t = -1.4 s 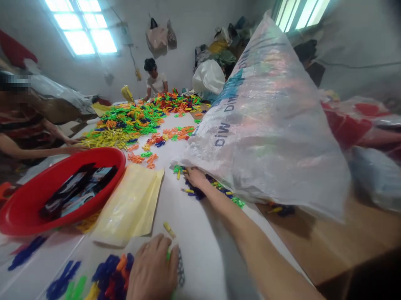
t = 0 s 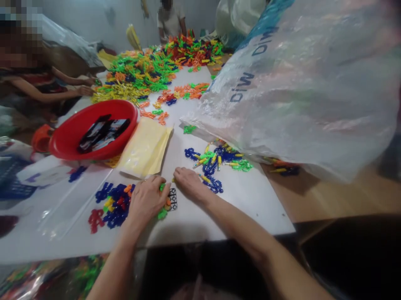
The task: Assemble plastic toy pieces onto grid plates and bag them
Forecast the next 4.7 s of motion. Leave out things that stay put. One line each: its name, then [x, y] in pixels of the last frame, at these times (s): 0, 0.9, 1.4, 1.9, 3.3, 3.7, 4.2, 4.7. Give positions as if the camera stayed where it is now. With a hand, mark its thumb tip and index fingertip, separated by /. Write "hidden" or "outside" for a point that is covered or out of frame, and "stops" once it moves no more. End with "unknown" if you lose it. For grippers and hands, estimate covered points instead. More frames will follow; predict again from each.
red plastic toy piece: [96, 219] [96, 219] [96, 219] [99, 209] [172, 153] [177, 159] [176, 161] [183, 168]
small yellow toy stem: hidden hidden hidden hidden [185, 167] [186, 170] [188, 172] [194, 179]
left hand: [168, 183]/[165, 185] [185, 195]/[182, 196] [120, 198]/[121, 191] [93, 217]/[91, 213] [183, 153]/[171, 152] [183, 159]/[171, 157] [180, 160]/[169, 159] [190, 165]/[177, 163]

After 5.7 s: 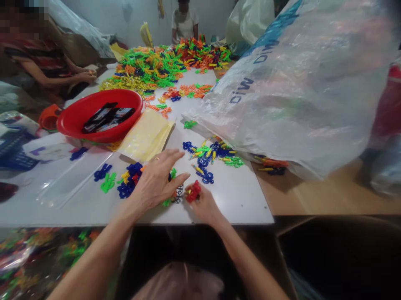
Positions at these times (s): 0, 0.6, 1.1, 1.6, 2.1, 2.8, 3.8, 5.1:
blue toy with yellow stem: [204, 175] [204, 175] [204, 175] [204, 175] [204, 175] [194, 186] hidden hidden
blue toy with yellow stem: [204, 162] [204, 162] [204, 162] [214, 187] [225, 182] [207, 180] stops
orange toy with yellow stem: hidden hidden hidden hidden hidden hidden [231, 120] [214, 155]
left hand: [188, 176]/[185, 157] [186, 187]/[187, 179] unknown
right hand: [189, 195]/[187, 191] [177, 201]/[173, 194] unknown

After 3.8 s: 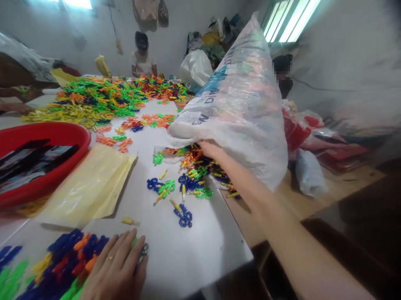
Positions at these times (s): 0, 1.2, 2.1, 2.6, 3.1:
grid plate filled with colorful toys: [85, 265] [85, 265] [85, 265] [85, 265] [99, 299]
orange toy with yellow stem: [195, 153] [184, 196] [146, 238] hidden hidden
green toy with yellow stem: [166, 189] [166, 189] [166, 189] [159, 207] [173, 204]
left hand: [144, 258]/[144, 240] [130, 254]/[128, 235] [141, 260]/[135, 234] [125, 255]/[128, 243] outside/[158, 298]
right hand: [201, 152]/[194, 149] [191, 203]/[184, 199] [142, 258]/[140, 257] [140, 225]/[136, 219] [176, 237]/[165, 232]

